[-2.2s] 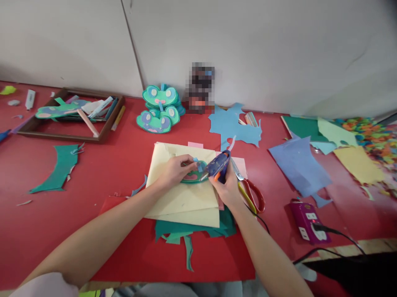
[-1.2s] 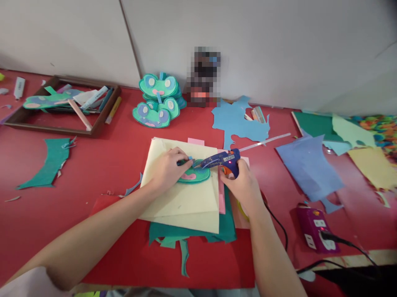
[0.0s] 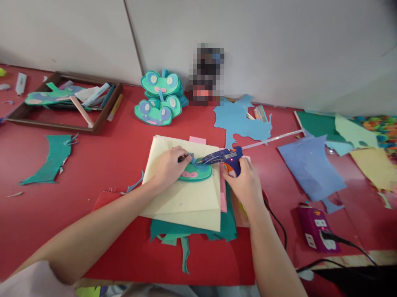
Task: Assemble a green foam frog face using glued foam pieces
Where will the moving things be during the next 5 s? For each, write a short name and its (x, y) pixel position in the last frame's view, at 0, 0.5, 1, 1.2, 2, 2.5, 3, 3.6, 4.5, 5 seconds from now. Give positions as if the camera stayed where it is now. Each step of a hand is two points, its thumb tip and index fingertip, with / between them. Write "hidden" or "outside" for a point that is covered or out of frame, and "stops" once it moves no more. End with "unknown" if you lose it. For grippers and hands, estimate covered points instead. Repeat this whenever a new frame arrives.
blue hot glue gun: (225, 157) (225, 157) (225, 157) (225, 156) (226, 157) (228, 157) (229, 157) (229, 157) (230, 155) (261, 144)
right hand: (224, 168)/(232, 165) (228, 170)/(230, 165) (229, 170)/(231, 167) (230, 169)/(230, 166) (233, 169)/(232, 168) (234, 169)/(234, 168) (235, 170)/(235, 167) (233, 168)/(234, 164) (229, 166)/(235, 167) (258, 157)/(256, 161)

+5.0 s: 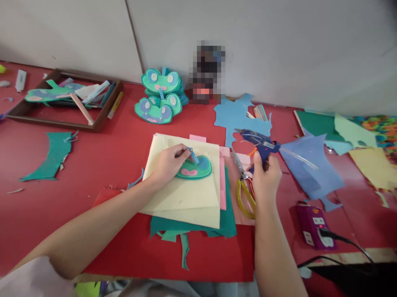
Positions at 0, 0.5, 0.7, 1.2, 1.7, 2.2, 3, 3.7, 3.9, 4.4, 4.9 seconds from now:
blue hot glue gun: (261, 143) (271, 149) (270, 150) (261, 151) stops
small blue foam strip: (193, 156) (194, 156) (193, 155) (191, 152) (189, 142) (196, 146) stops
left hand: (190, 150)/(192, 158) (190, 150)/(192, 158) (190, 150)/(191, 157) (187, 147)/(189, 153) (183, 142)/(182, 141) (188, 146)/(187, 147) (190, 149)/(190, 148) stops
right hand: (258, 155)/(256, 159) (267, 156)/(269, 159) (266, 157)/(270, 159) (272, 151)/(269, 147) (190, 155)/(187, 157) (199, 152)/(195, 150) (204, 151)/(199, 150) (201, 151)/(196, 151) (201, 152)/(195, 151) stops

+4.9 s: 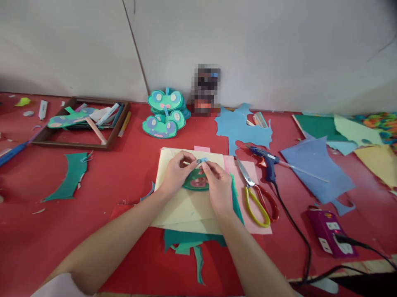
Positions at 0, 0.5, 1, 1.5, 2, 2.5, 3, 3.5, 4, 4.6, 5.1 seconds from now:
right hand: (205, 164)/(201, 163) (206, 164)/(202, 163) (206, 164)/(202, 165) (206, 164)/(202, 165) (205, 164)/(202, 166) (205, 164)/(201, 166) (206, 165)/(202, 166) (207, 165)/(203, 165) (206, 164)/(202, 164) (207, 163)/(205, 164) (221, 159)/(210, 159)

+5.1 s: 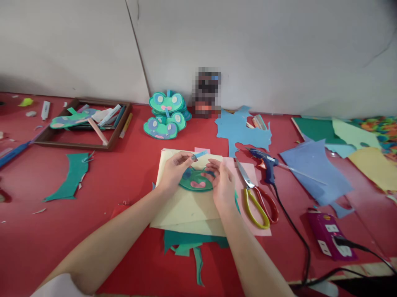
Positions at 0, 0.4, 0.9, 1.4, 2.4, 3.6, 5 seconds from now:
green foam frog face: (197, 181) (197, 181) (197, 181) (197, 181) (206, 178) (204, 176) (204, 173)
small blue foam strip: (201, 154) (205, 170) (203, 175) (219, 164) (222, 161) (212, 162) (210, 158)
left hand: (194, 157)/(194, 158) (199, 164)/(203, 162) (200, 167)/(205, 159) (185, 155)/(188, 156) (202, 168)/(199, 164) (201, 166)/(197, 167) (199, 163)/(196, 164)
right hand: (221, 160)/(210, 160) (218, 160)/(210, 165) (205, 168)/(202, 174) (221, 160)/(218, 164) (228, 159)/(225, 164) (215, 163)/(212, 167) (210, 165)/(210, 168)

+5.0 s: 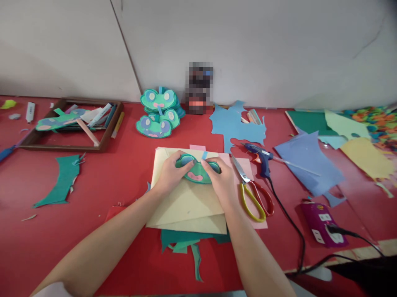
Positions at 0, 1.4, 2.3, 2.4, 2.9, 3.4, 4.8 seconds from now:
green foam frog face: (198, 171) (197, 157) (195, 160) stops
small blue foam strip: (205, 155) (210, 161) (209, 165) stops

